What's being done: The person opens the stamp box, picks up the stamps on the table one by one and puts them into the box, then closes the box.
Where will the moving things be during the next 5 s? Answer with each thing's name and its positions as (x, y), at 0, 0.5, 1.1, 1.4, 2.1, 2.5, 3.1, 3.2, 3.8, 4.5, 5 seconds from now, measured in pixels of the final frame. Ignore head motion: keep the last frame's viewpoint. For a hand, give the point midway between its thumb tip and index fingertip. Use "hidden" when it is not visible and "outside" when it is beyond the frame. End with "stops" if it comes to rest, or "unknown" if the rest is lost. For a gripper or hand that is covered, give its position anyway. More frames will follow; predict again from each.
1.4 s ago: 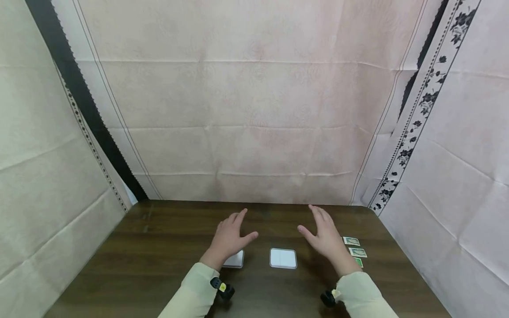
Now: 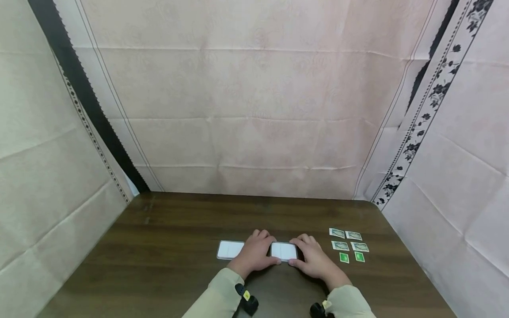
clear plastic lid: (283, 252) (283, 251) (282, 248) (280, 246) (280, 246) (280, 246) (281, 246) (281, 246) (280, 245) (280, 244) (280, 236)
left hand: (277, 251) (276, 251) (275, 249) (274, 247) (273, 250) (273, 251) (274, 249) (274, 249) (273, 250) (273, 249) (274, 236)
right hand: (286, 251) (286, 251) (284, 249) (283, 246) (283, 249) (283, 249) (284, 248) (284, 248) (284, 248) (283, 247) (284, 235)

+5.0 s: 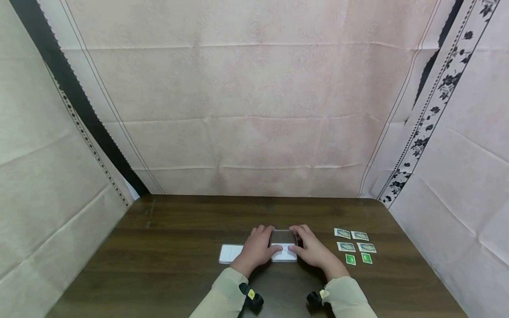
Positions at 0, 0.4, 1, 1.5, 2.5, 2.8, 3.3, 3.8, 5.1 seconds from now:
clear plastic lid: (283, 238) (282, 233) (281, 227) (281, 226) (279, 222) stops
white stamp box with clear cover: (232, 254) (232, 254) (232, 254) (230, 253) (228, 252) (228, 252) (228, 250) (227, 249) (212, 235)
left hand: (277, 239) (274, 231) (273, 227) (273, 226) (269, 218) (272, 224) (246, 241) (234, 248) (249, 232)
right hand: (287, 238) (287, 232) (286, 227) (285, 226) (288, 215) (296, 215) (299, 221) (299, 222) (293, 237)

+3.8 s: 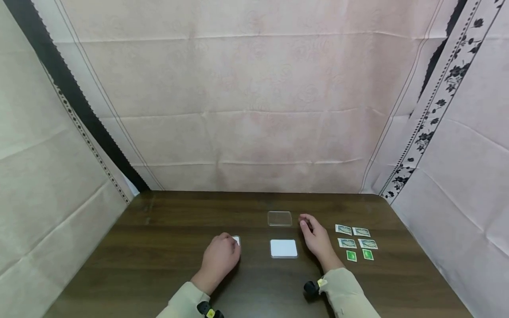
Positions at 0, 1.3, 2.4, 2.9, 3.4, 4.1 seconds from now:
white stamp box with clear cover: (227, 246) (211, 232) stops
left hand: (233, 245) (249, 229) (270, 247) unknown
right hand: (299, 218) (293, 234) (283, 241) (326, 221) (339, 225) (340, 227)

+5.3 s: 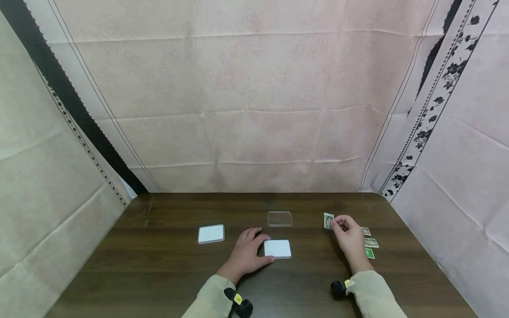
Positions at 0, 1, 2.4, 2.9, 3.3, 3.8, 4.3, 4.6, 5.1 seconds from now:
white stamp with green picture: (329, 222) (289, 239) (279, 248) stops
right hand: (331, 221) (291, 239) (279, 247) (279, 248) (279, 248) (279, 247) (279, 246) stops

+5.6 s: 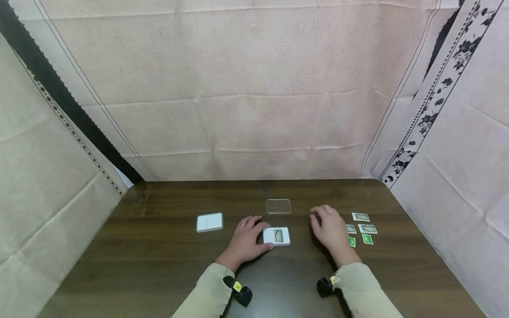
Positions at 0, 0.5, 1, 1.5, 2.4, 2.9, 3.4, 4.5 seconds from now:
white stamp with green picture: (360, 216) (360, 217) (360, 217) (360, 217) (361, 216) (362, 213) (365, 209) (347, 206)
right hand: (310, 214) (348, 210) (361, 213) (360, 215) (361, 215) (362, 212) (366, 212) (349, 202)

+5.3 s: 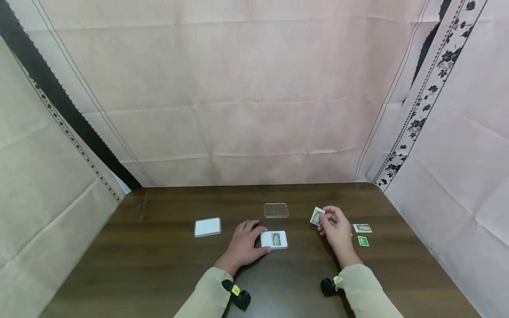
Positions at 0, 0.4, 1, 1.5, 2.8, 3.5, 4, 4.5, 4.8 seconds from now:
white stamp with green picture: (318, 216) (300, 226) (286, 232) (282, 235) stops
right hand: (319, 212) (300, 218) (286, 226) (281, 229) (280, 232) (280, 232) (280, 232) (277, 232) (275, 234)

